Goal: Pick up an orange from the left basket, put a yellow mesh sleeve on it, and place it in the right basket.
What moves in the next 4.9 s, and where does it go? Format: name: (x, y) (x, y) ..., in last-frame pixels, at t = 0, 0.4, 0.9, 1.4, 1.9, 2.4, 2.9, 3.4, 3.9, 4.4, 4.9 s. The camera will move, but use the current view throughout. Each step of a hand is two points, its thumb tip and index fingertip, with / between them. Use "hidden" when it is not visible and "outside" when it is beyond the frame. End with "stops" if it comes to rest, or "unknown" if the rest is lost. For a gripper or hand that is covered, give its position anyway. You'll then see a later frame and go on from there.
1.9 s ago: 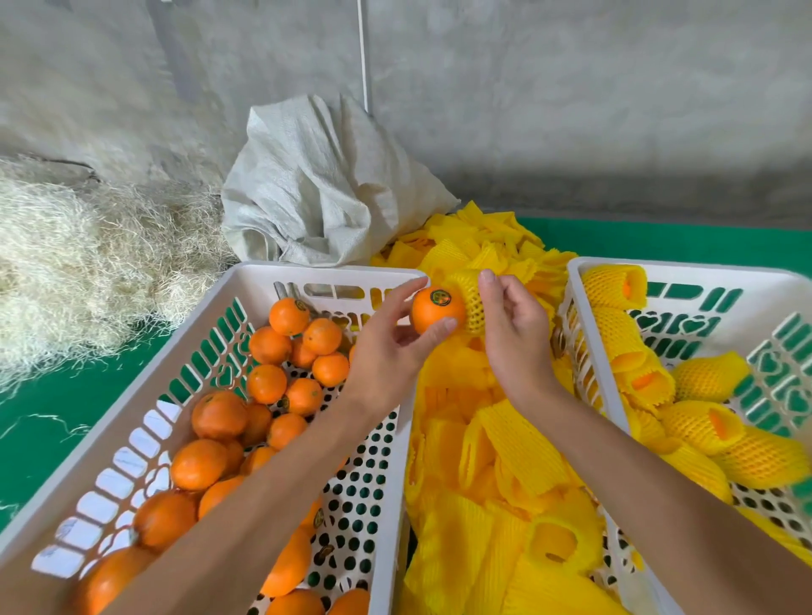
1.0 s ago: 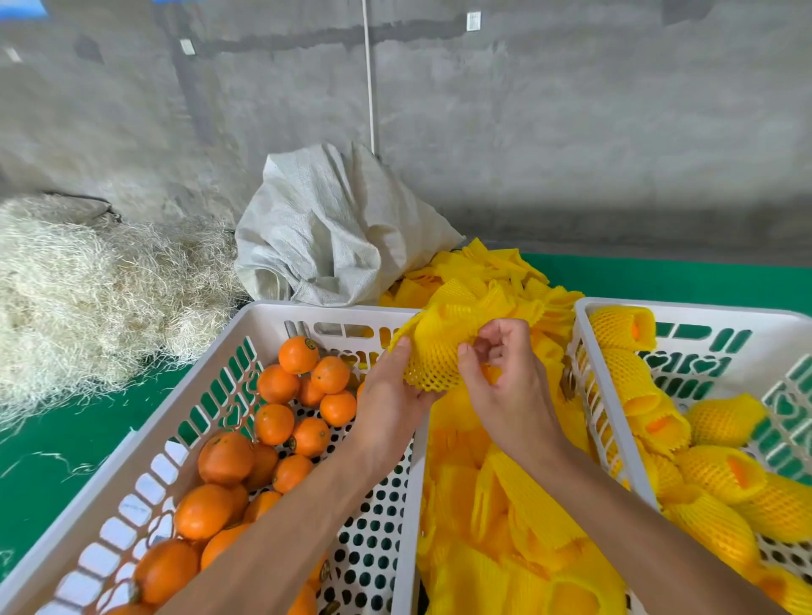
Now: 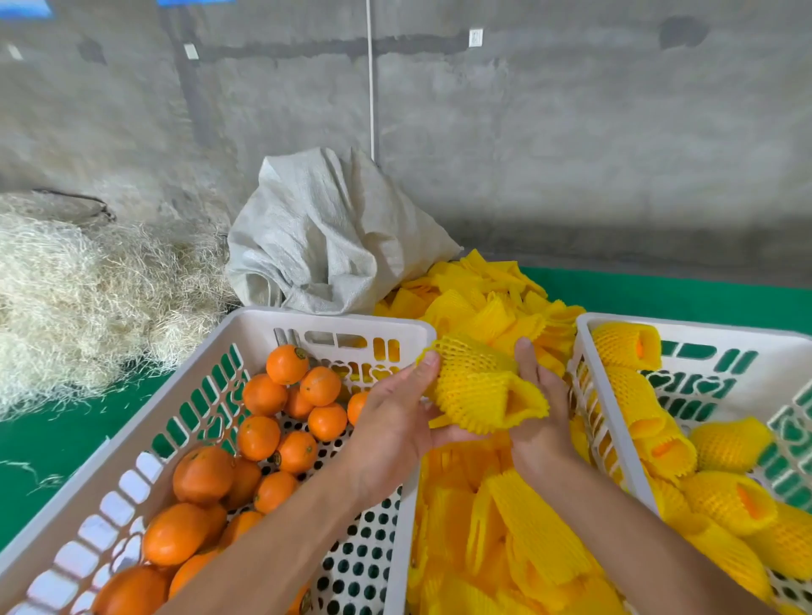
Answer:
orange with sticker: (472, 387) (445, 354) (422, 356) (432, 365) (450, 354) (422, 359) (455, 352) (678, 316) (760, 444) stops
yellow mesh sleeve: (482, 387) (450, 352) (428, 358) (435, 368) (452, 354) (424, 359) (457, 352) (678, 310) (760, 444) stops
orange: hidden hidden hidden (317, 509) (317, 509) (317, 509) (317, 509) (317, 509) (317, 509) (317, 509) (341, 425)
yellow mesh sleeve: hidden hidden hidden hidden hidden hidden hidden (520, 382) (520, 382) (509, 386) (487, 381)
left hand: (434, 359)/(463, 360) (408, 339)/(439, 333) (392, 342)/(418, 357) (409, 355)/(430, 354) (428, 361)/(437, 354) (397, 363)/(401, 376) (417, 361)/(424, 364) (445, 387)/(447, 365) (447, 389)/(449, 370) (370, 410)/(372, 402) (357, 440)/(347, 419)
right hand: (524, 341)/(495, 371) (508, 338)/(485, 345) (427, 381)/(459, 326) (440, 376)/(444, 343) (507, 339)/(459, 348) (453, 387)/(452, 345) (444, 376)/(455, 336) (627, 328)/(700, 305) (505, 410)/(512, 364) (511, 380)/(520, 374) (477, 362)/(492, 352)

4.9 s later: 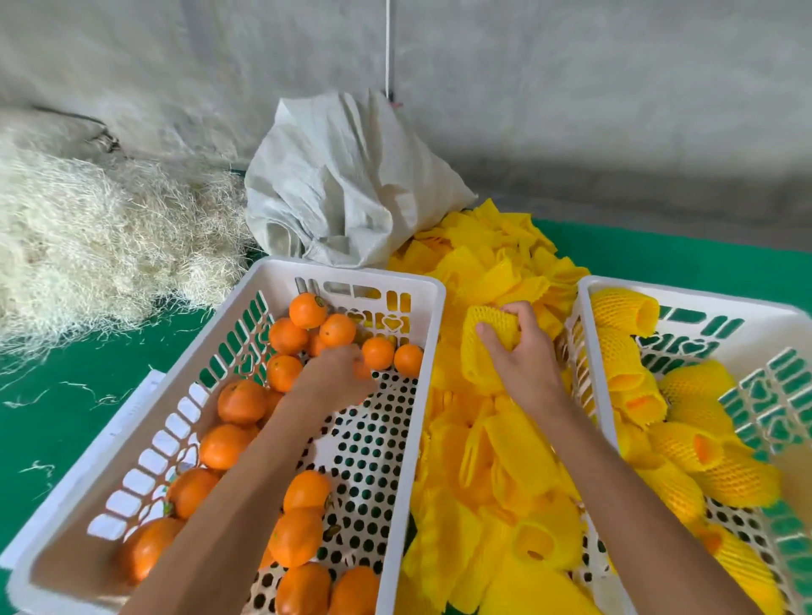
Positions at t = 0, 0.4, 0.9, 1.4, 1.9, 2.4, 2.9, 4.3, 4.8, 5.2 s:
orange: (359, 369) (479, 309) (480, 318) (503, 348) (484, 299) (525, 314) (507, 326) (623, 301) (680, 473) (680, 473)
yellow mesh sleeve: (488, 342) (525, 303) (511, 309) (529, 329) (556, 290) (532, 336) (498, 309) (618, 299) (680, 473) (680, 473)
yellow mesh sleeve: hidden hidden hidden hidden hidden hidden hidden (521, 391) (502, 348) (499, 325)
left hand: (372, 381)/(363, 363) (472, 289)/(476, 282) (485, 312)/(480, 295) (501, 329)/(505, 316) (485, 305)/(492, 302) (527, 307)/(511, 325) (523, 320)/(493, 317) (525, 413)/(511, 375) (490, 325)/(494, 317) (483, 301)/(484, 290)
right hand: (481, 322)/(496, 314) (551, 297)/(527, 296) (530, 304)/(527, 297) (544, 295)/(525, 303) (589, 293)/(576, 324) (566, 291)/(551, 320) (519, 309)/(526, 316) (584, 298)/(624, 283) (514, 332)/(515, 336) (496, 324)/(510, 325)

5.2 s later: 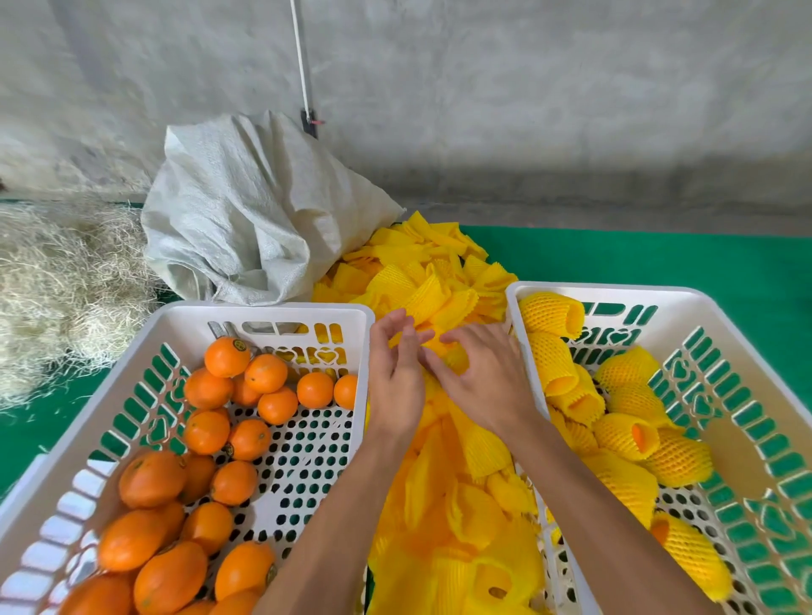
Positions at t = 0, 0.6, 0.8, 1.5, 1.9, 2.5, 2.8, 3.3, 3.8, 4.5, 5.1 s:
orange: (207, 431) (207, 431) (207, 431) (207, 431) (207, 431) (207, 437) (303, 343) (375, 350) (364, 351) (389, 355) (485, 307)
yellow mesh sleeve: (429, 349) (437, 346) (444, 335) (450, 366) (437, 357) (434, 361) (423, 365) (406, 346) (362, 347) (391, 357) (479, 302)
left hand: (408, 327)/(409, 313) (387, 311)/(395, 303) (420, 341)/(406, 310) (417, 328)/(425, 342) (302, 391)/(287, 376) (271, 431)/(259, 419) (338, 351)/(289, 317) (396, 361)/(364, 318) (350, 341)/(377, 334) (359, 346)/(391, 344) (390, 356)/(396, 333)
right hand: (425, 349)/(441, 346) (445, 351)/(443, 323) (457, 346)/(450, 324) (455, 324)/(440, 328) (459, 317)/(451, 316) (454, 322)/(447, 317) (442, 324)/(436, 316) (419, 335)/(401, 328) (392, 371)/(390, 373) (429, 324)/(398, 322) (463, 321)/(501, 273)

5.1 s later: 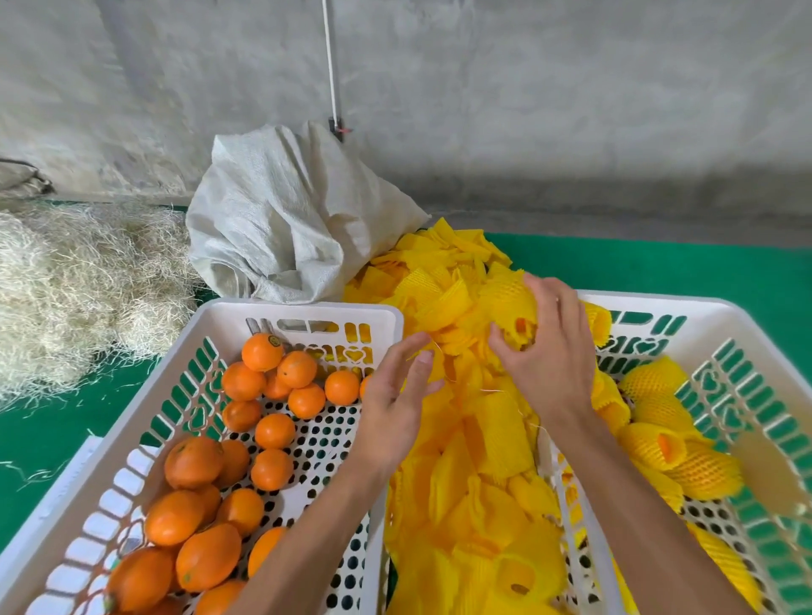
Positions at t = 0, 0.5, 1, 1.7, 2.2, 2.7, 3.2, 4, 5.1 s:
orange: (514, 311) (634, 378) (692, 389) (692, 389) (692, 389) (666, 369) (679, 379) (499, 331) (457, 360)
yellow mesh sleeve: (510, 306) (562, 327) (508, 353) (504, 347) (460, 367) (480, 368) (482, 367) (466, 360) (462, 401)
left hand: (422, 355)/(427, 334) (422, 356)/(430, 345) (437, 365)/(443, 355) (445, 371)/(451, 360) (468, 393)/(436, 337) (477, 393)/(448, 340) (477, 390)/(446, 336) (464, 386)/(444, 333) (456, 374)/(454, 350)
right hand: (491, 325)/(530, 279) (536, 321)/(565, 294) (459, 418)/(472, 389) (502, 362)/(506, 349) (476, 337)/(478, 335) (660, 363)/(673, 339) (681, 384)/(693, 368) (504, 319)/(503, 321) (476, 348)/(465, 330)

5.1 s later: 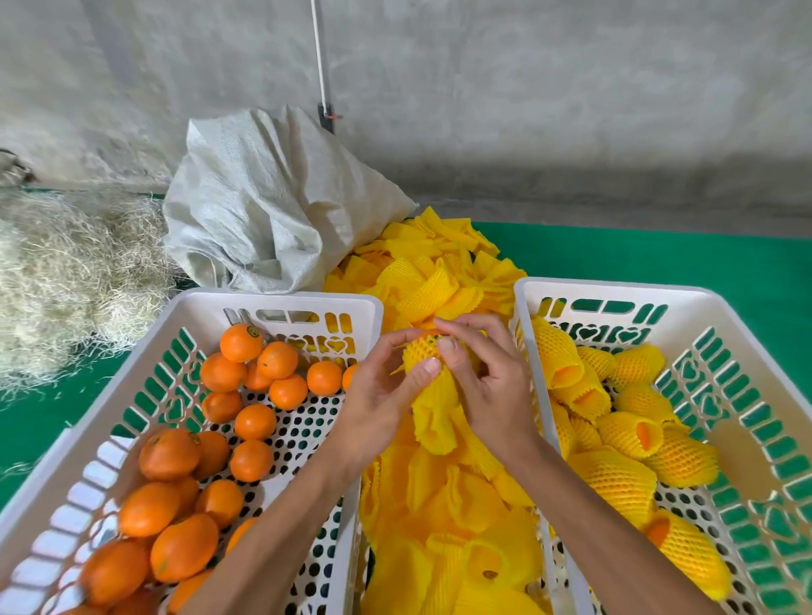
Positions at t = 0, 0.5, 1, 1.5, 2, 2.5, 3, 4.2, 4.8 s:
orange: (428, 349) (444, 363) (445, 378) (411, 355) (401, 320) (415, 332) (569, 297) (624, 385) (624, 385)
yellow mesh sleeve: (431, 391) (435, 379) (437, 382) (410, 356) (400, 315) (415, 330) (567, 294) (623, 378) (623, 378)
orange: (277, 360) (277, 360) (277, 360) (277, 360) (277, 360) (277, 360) (277, 360) (322, 349) (391, 340)
yellow mesh sleeve: hidden hidden hidden hidden hidden hidden (405, 404) (397, 393) (422, 332)
left hand: (431, 363)/(430, 339) (423, 348)/(446, 340) (427, 347)/(461, 351) (380, 314)/(430, 326) (381, 322)/(411, 319) (388, 332)/(419, 326) (339, 342)/(346, 335) (341, 357)/(313, 326) (414, 328)/(388, 316)
right hand: (450, 337)/(440, 319) (462, 318)/(451, 332) (461, 311)/(449, 327) (455, 323)/(433, 339) (418, 350)/(432, 337) (411, 358)/(449, 310) (554, 322)/(598, 279) (406, 385)/(407, 370) (432, 354)/(424, 313)

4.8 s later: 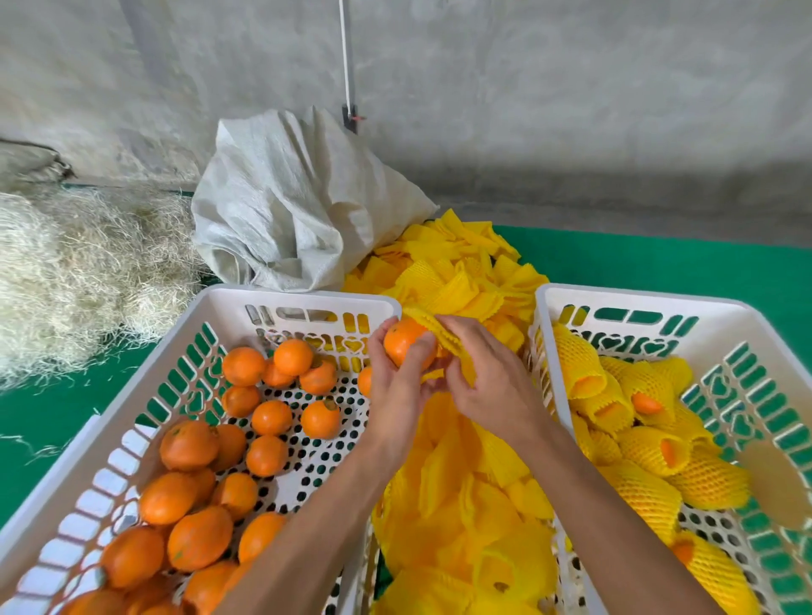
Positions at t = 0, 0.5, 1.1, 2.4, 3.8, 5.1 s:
orange: (409, 342) (397, 337) (400, 341) (490, 381) (426, 346) (412, 346)
yellow mesh sleeve: (440, 336) (426, 320) (463, 321) (467, 352) (425, 318) (411, 330)
left hand: (432, 331)/(406, 318) (431, 329)/(396, 307) (433, 339)/(403, 312) (495, 385)/(491, 360) (450, 349)/(414, 324) (419, 341)/(408, 333)
right hand: (450, 358)/(442, 317) (445, 351)/(444, 318) (487, 318)/(472, 309) (467, 330)/(491, 362) (459, 336)/(456, 312) (441, 345)/(444, 317)

